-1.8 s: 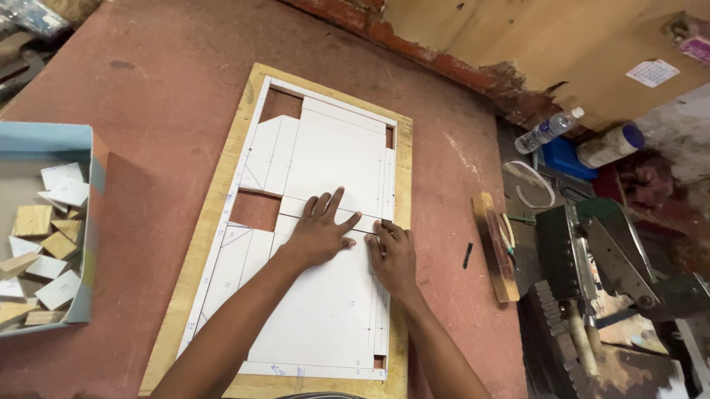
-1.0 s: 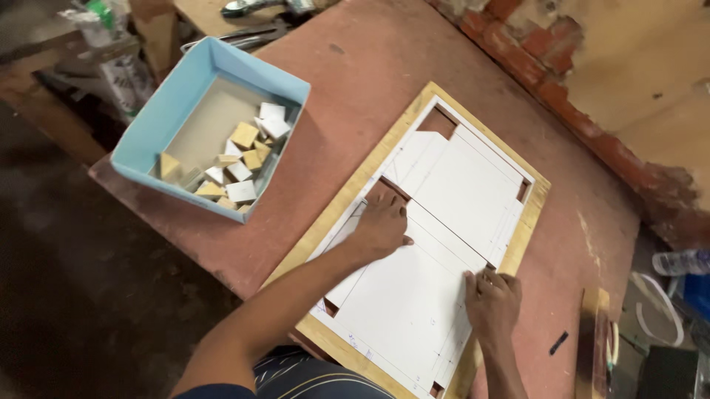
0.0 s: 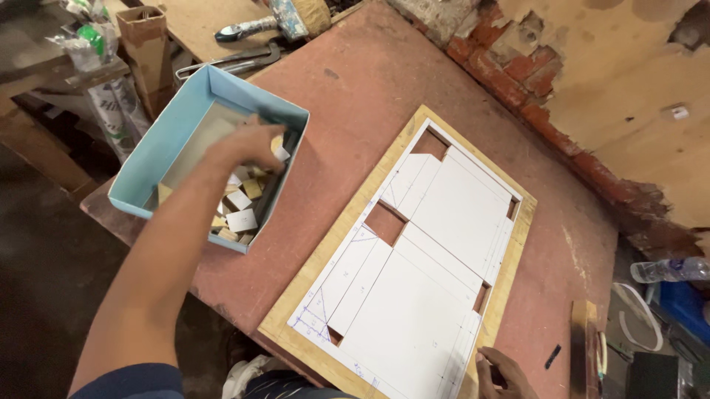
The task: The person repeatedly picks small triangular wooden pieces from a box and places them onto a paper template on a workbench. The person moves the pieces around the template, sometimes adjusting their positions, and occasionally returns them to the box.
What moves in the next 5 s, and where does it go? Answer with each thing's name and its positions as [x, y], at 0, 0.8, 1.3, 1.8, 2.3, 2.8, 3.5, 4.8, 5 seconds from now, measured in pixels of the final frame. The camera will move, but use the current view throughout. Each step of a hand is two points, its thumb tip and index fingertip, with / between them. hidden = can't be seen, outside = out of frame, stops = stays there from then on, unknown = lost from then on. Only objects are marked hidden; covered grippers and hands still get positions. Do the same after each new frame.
white-faced square wooden block: hidden hidden hidden hidden hidden [394, 267] [386, 222] stops
white-faced rectangular wooden block: hidden hidden hidden [421, 346] [428, 342] [426, 339] [426, 342] [446, 356] [439, 357]
left hand: [279, 166]/[279, 121] [327, 206]/[321, 177] [413, 349]/[414, 313] [403, 336]/[406, 304] [385, 340]/[394, 306] [384, 287]/[394, 256] [391, 243]/[369, 219] [394, 256]/[399, 229] [423, 374]/[431, 329]
right hand: [481, 353]/[485, 348] [460, 357]/[466, 348] [422, 350]/[426, 332] [422, 352]/[436, 338] [421, 351]/[437, 328] [419, 346]/[435, 329] [427, 347]/[437, 337] [441, 360]/[445, 346] [434, 361]/[443, 359]

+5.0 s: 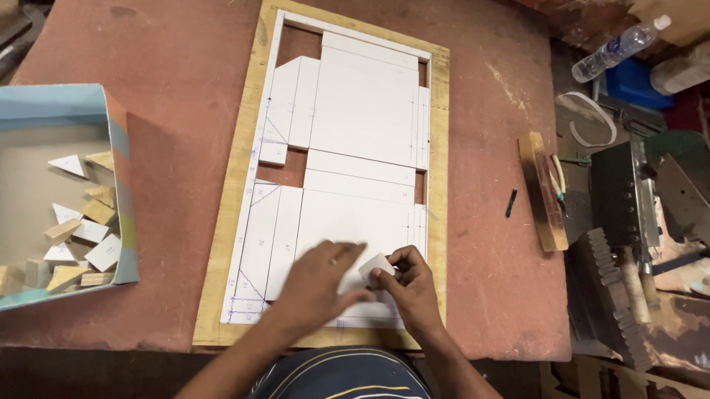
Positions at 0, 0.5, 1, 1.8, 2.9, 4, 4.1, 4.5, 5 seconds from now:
white-faced rectangular wooden block: [376, 269] [357, 271] [335, 212] [286, 49] [290, 44] stops
white-faced square wooden block: [307, 260] [307, 260] [307, 260] [307, 260] [305, 258] [350, 269] [352, 268] [365, 255] [297, 23]
left hand: [366, 292]/[360, 246] [352, 290]/[352, 250] [324, 231]/[342, 209] [283, 67]/[293, 42] [313, 276]/[296, 232] [346, 298]/[339, 252] [345, 286]/[346, 259] [360, 269]/[368, 241] [287, 30]/[298, 6]
right hand: [377, 272]/[387, 265] [361, 289]/[363, 252] [362, 263]/[370, 240] [366, 258]/[372, 248] [363, 260]/[368, 253] [350, 275]/[357, 258] [354, 272]/[359, 260] [372, 257]/[377, 251] [367, 257]/[373, 255]

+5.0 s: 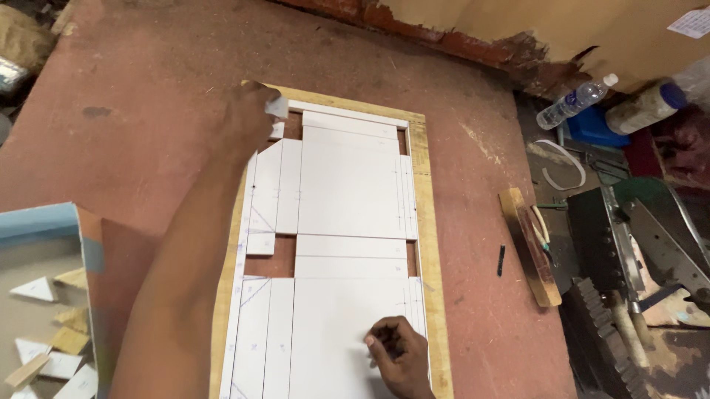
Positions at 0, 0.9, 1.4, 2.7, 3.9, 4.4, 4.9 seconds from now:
left hand: [268, 115]/[277, 94] [275, 125]/[264, 98] [288, 124]/[241, 86] outside/[279, 385] outside/[262, 394] [90, 388]/[51, 326] [93, 363]/[44, 298]
right hand: [368, 337]/[374, 332] [368, 336]/[373, 330] [368, 333]/[374, 328] [365, 332]/[370, 325] [369, 322]/[375, 313] stops

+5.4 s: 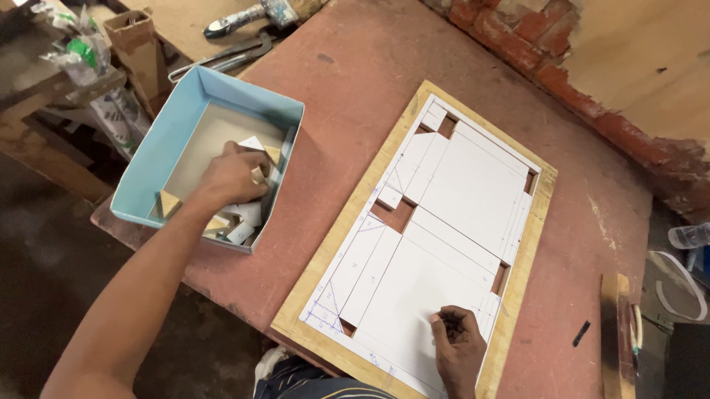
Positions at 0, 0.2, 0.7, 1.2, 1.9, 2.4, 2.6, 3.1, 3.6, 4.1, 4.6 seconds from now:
white-faced wooden triangle: [252, 143] [252, 143] [252, 143] [252, 143] [252, 143] [252, 143] [252, 143] [252, 143] [385, 303] [393, 316] [389, 243]
small white-faced wooden block: hidden hidden hidden hidden hidden [408, 314] [405, 328] [389, 325] [387, 325] stops
left hand: [266, 191]/[268, 171] [263, 157]/[256, 133] [275, 169]/[277, 133] [265, 151]/[262, 126] [413, 336]/[447, 307] [386, 330]/[395, 296] [388, 334]/[400, 312] [389, 336]/[399, 308] [387, 341]/[387, 292] [383, 330]/[392, 298] [386, 255]/[386, 231]
right hand: [434, 316]/[441, 311] [434, 318]/[441, 312] [430, 321]/[438, 315] [430, 322]/[437, 318] [442, 328]/[449, 317] [427, 326]/[439, 312] [437, 327]/[447, 315] [422, 311]/[436, 290] [385, 313]/[402, 289] [394, 321]/[400, 311] [431, 320]/[438, 310]

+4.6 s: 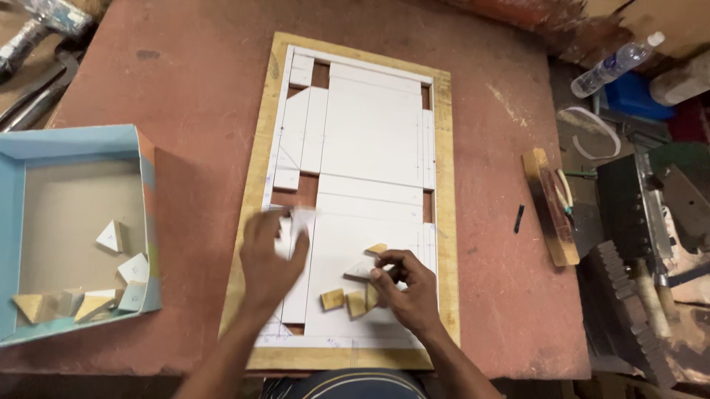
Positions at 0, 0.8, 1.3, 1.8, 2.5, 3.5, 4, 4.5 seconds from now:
white-faced wooden triangle: [302, 219] [296, 93] stops
small white-faced wooden block: [333, 299] [333, 299] [333, 299] [333, 299] [330, 293] [327, 293] [326, 295] [322, 278]
white-faced wooden triangle: [358, 272] [358, 272] [358, 272] [358, 272] [367, 274] [410, 267] [415, 267] [403, 292]
left hand: [301, 235]/[289, 212] [285, 97]/[288, 80] [317, 123]/[300, 92] [330, 269]/[330, 243] [334, 307]/[325, 280] [337, 308]/[325, 278] [336, 308]/[325, 279] [313, 274]/[308, 270]
right hand: [373, 273]/[379, 259] [390, 265]/[394, 261] [389, 268]/[395, 263] [400, 263]/[406, 258] [361, 279]/[360, 262] [409, 279]/[415, 259] [409, 280]/[421, 260] [397, 308]/[407, 279]

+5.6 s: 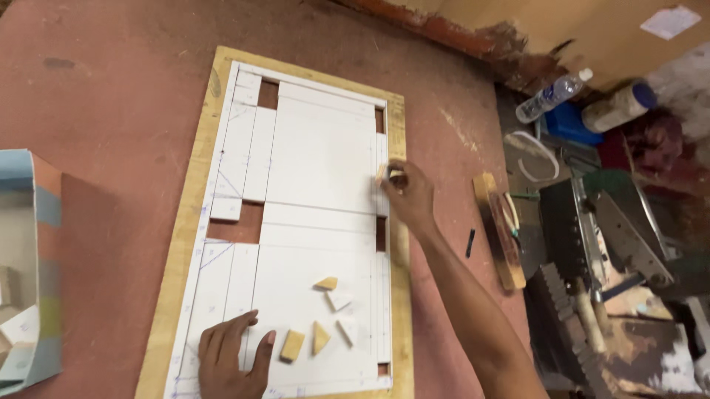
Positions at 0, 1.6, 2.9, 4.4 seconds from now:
small white-faced wooden block: [392, 175] [289, 102] hidden hidden
white-faced wooden triangle: [347, 330] hidden [352, 326] [329, 326]
right hand: [382, 180]/[391, 163] [286, 107]/[278, 89] [350, 340]/[353, 308] [375, 173]/[377, 150]

